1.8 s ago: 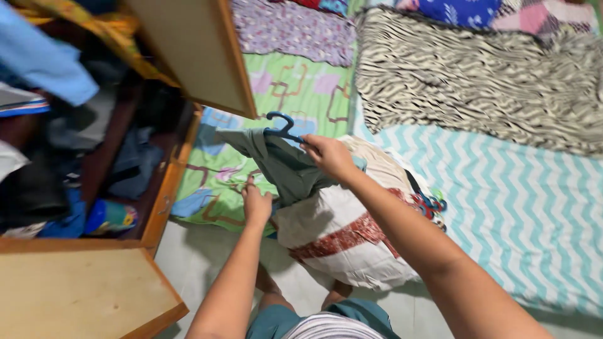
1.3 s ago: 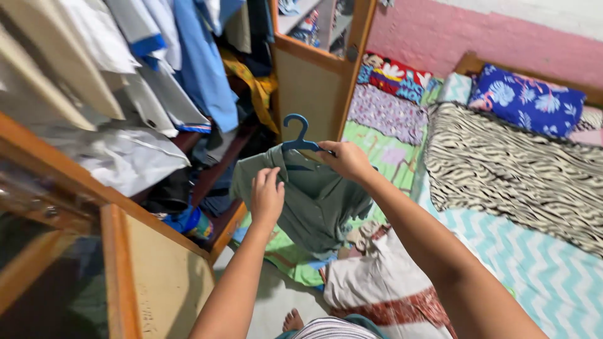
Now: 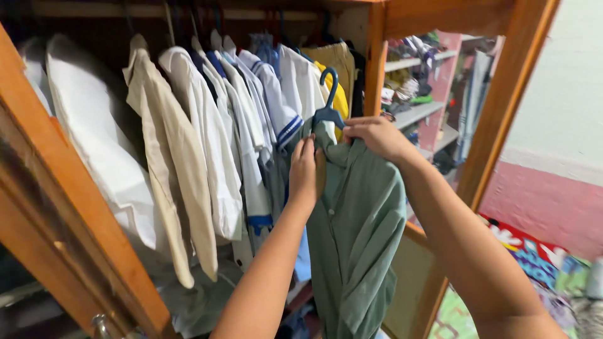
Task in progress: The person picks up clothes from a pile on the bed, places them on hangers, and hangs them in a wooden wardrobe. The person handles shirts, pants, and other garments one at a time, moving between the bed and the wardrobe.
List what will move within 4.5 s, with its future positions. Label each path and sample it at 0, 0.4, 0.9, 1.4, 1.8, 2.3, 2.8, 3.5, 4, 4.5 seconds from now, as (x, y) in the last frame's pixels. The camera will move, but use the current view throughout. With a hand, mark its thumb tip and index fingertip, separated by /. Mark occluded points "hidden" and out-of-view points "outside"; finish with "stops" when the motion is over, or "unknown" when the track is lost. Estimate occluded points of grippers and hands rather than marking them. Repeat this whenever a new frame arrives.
green shirt on blue hanger: (356, 226) (309, 177) (274, 151) (268, 159) (259, 133) (281, 151) (292, 155) (287, 194) stops
left hand: (319, 150)/(312, 135) (277, 72)/(270, 70) (287, 72)/(271, 72) (278, 86)/(264, 88) (282, 175)/(276, 172) (315, 240)/(281, 235) (277, 216)/(263, 215) (321, 255)/(304, 239) (352, 327)/(342, 297) outside
right hand: (353, 135)/(344, 134) (297, 62)/(295, 69) (271, 37)/(268, 42) (267, 55)/(267, 61) (282, 155)/(281, 149) (290, 210)/(289, 206) (287, 198)/(285, 198) (323, 246)/(326, 236) (408, 323)/(409, 316) outside

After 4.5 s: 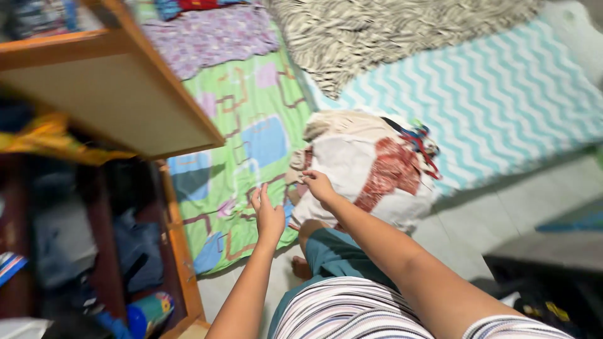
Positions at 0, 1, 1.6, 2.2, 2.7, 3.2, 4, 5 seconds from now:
white shirt with red patterned trim on red hanger: (363, 174) (377, 160) (385, 161) (449, 225) (416, 260) (323, 328) outside outside
left hand: (277, 208)/(265, 185) (393, 185)/(390, 175) (381, 171)/(362, 168) (341, 176)/(323, 177) (262, 228)/(264, 230) (116, 301)/(106, 297) unknown
right hand: (304, 179)/(303, 174) (402, 165)/(402, 160) (391, 169)/(390, 164) (377, 194)/(367, 186) (339, 224)/(321, 217) (223, 269)/(203, 260) unknown

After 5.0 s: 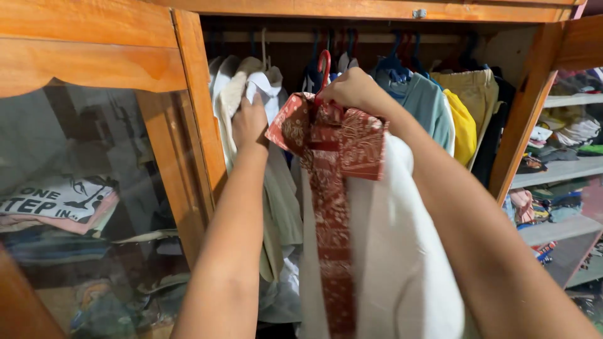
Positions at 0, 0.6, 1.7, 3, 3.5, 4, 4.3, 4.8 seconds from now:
white shirt with red patterned trim on red hanger: (363, 226) (318, 213) (306, 183) (335, 236) (335, 236) hidden hidden hidden
beige satin jacket: (240, 104) (252, 144) (252, 144) (252, 144) hidden hidden hidden hidden
white long-sleeved collared shirt: (267, 104) (271, 131) (271, 131) hidden hidden hidden hidden hidden
left hand: (256, 97)/(250, 103) (322, 119)/(300, 100) (299, 192)/(284, 173) outside outside outside unknown
right hand: (326, 96)/(327, 101) (308, 70)/(309, 74) (295, 176)/(299, 163) outside outside outside unknown

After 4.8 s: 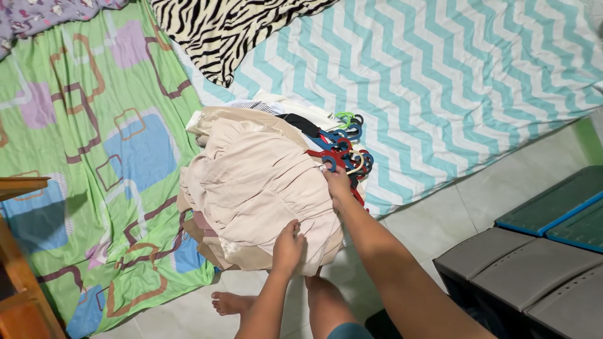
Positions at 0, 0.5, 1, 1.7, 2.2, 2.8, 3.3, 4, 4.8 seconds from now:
beige gathered garment on red hanger: (264, 188) (229, 209) (231, 211) (248, 193) (249, 193) (219, 239) outside outside outside
left hand: (302, 235)/(296, 220) (289, 245)/(274, 224) (290, 240)/(276, 218) (331, 206)/(327, 183) (341, 198)/(335, 170) (283, 252)/(264, 230) outside outside outside
right hand: (324, 168)/(327, 165) (293, 202)/(296, 202) (301, 197)/(304, 195) (343, 175)/(341, 174) (348, 169)/(349, 164) (288, 229)/(288, 219) outside unknown

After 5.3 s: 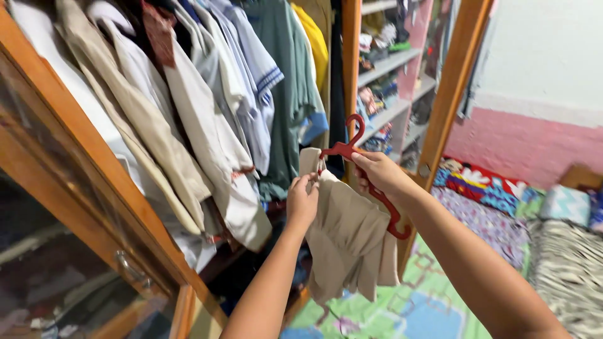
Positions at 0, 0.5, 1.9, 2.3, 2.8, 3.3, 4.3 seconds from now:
beige gathered garment on red hanger: (349, 231) (310, 143) (246, 65) (250, 68) (258, 66) stops
left hand: (316, 184)/(314, 175) (267, 45)/(259, 40) (236, 47)/(222, 49) (261, 124)/(240, 118) (283, 149)/(265, 153) (308, 227)/(295, 222) outside
right hand: (355, 153)/(352, 166) (298, 49)/(303, 68) (225, 9)/(229, 2) (258, 85)/(253, 66) (295, 165)/(295, 147) (332, 258)/(338, 230) outside

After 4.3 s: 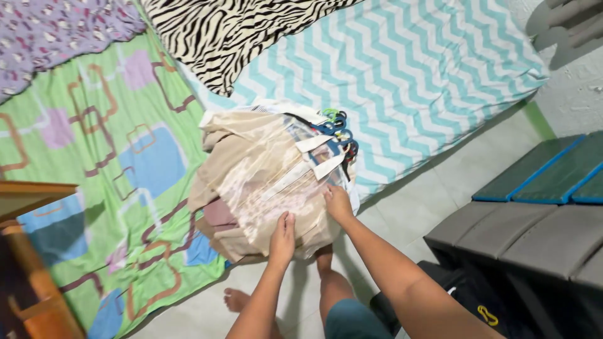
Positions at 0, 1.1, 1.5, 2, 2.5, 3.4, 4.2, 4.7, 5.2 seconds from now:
sheer cream embroidered shirt on blue hanger: (278, 188) (292, 172) (294, 177) (271, 252) outside hidden hidden hidden hidden
left hand: (290, 217)/(287, 213) (330, 191)/(321, 191) (326, 194)/(316, 191) (298, 231)/(269, 225) outside unknown
right hand: (324, 192)/(328, 186) (339, 154)/(354, 156) (323, 153)/(329, 150) (271, 215)/(279, 209) outside unknown

